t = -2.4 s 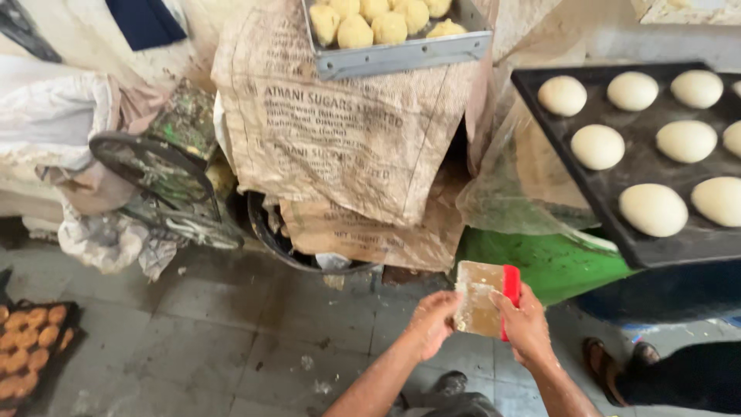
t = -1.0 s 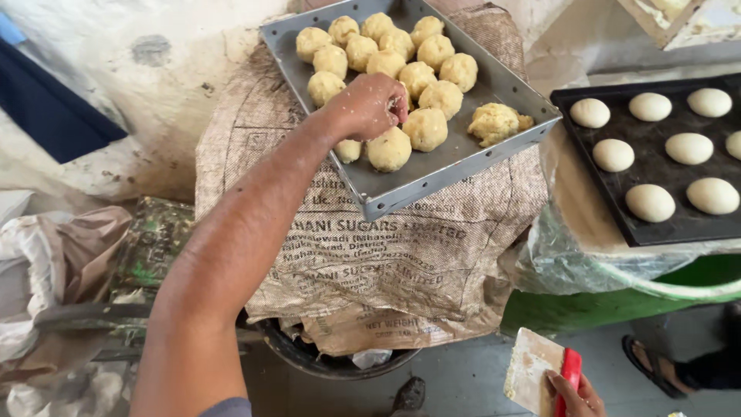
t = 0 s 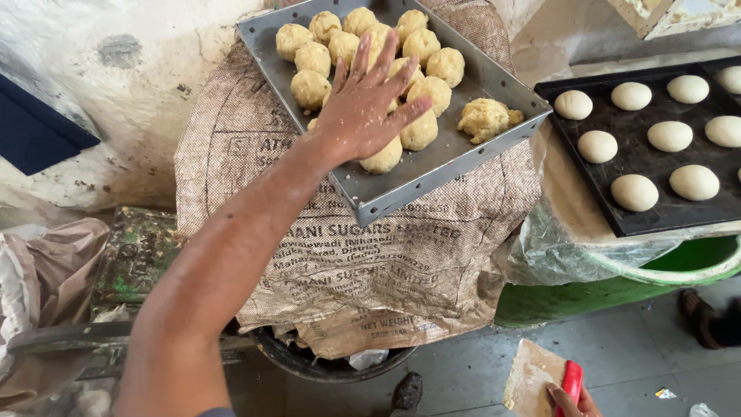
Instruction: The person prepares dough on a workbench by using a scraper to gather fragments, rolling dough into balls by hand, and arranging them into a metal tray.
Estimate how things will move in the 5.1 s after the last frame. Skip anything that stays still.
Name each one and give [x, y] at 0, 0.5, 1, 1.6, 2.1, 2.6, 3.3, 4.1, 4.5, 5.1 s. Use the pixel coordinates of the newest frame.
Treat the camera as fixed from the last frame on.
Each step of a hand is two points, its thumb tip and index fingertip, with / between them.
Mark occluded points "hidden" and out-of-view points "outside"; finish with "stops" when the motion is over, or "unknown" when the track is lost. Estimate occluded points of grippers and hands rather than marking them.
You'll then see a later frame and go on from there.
metal dough scraper with red handle: [542, 380] outside outside outside outside outside outside outside hidden outside
left hand: [422, 112]/[407, 67] [428, 91]/[407, 41] [670, 295]/[718, 297] outside outside outside outside outside outside outside
right hand: [547, 376]/[552, 363] outside outside outside outside outside outside outside unknown

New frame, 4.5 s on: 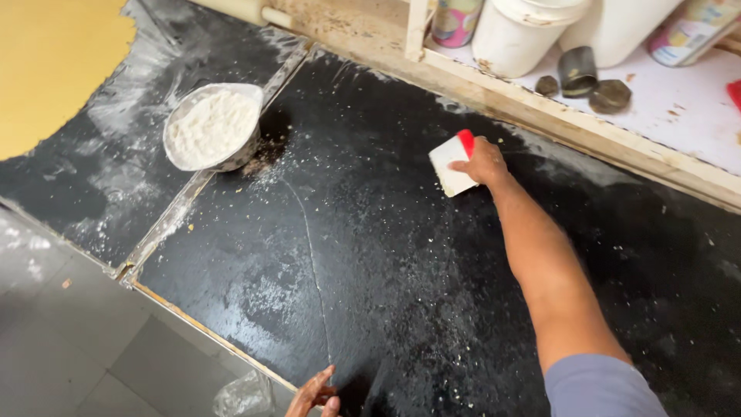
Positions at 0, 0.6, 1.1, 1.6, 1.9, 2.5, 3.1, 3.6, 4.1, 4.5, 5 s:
metal dough scraper with red handle: [455, 163] [459, 305] outside [488, 378] [481, 279] [463, 351] outside [465, 302] [456, 316] [433, 340] [438, 373]
left hand: [333, 392]/[327, 369] [346, 396]/[346, 368] [394, 401]/[406, 375] [439, 396]/[437, 339] [437, 400]/[426, 327] [435, 386]/[421, 323] [413, 377]/[418, 324] [413, 361]/[408, 309] [414, 359]/[401, 302] [426, 351]/[412, 303] outside/[411, 325]
right hand: [452, 171]/[473, 149] [463, 317]/[462, 278] outside [486, 376]/[501, 375] [477, 282]/[506, 269] [464, 368]/[474, 326] outside [457, 308]/[487, 290] [453, 328]/[476, 298] [428, 344]/[445, 335] [438, 369]/[437, 352]

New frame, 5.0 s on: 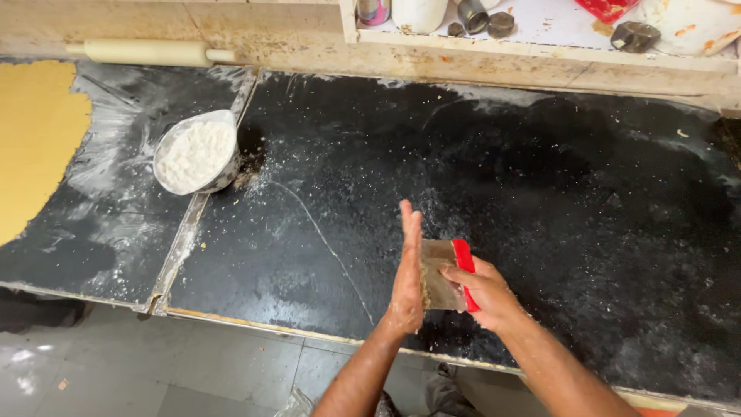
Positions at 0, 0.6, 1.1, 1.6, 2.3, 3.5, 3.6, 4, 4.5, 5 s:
metal dough scraper with red handle: [447, 275] [461, 271] [518, 281] outside outside hidden hidden hidden hidden hidden
left hand: [415, 280]/[412, 215] [417, 342]/[423, 242] [465, 356]/[479, 247] outside outside unknown
right hand: [445, 269]/[441, 261] [467, 261]/[458, 250] [534, 275]/[524, 267] outside outside unknown

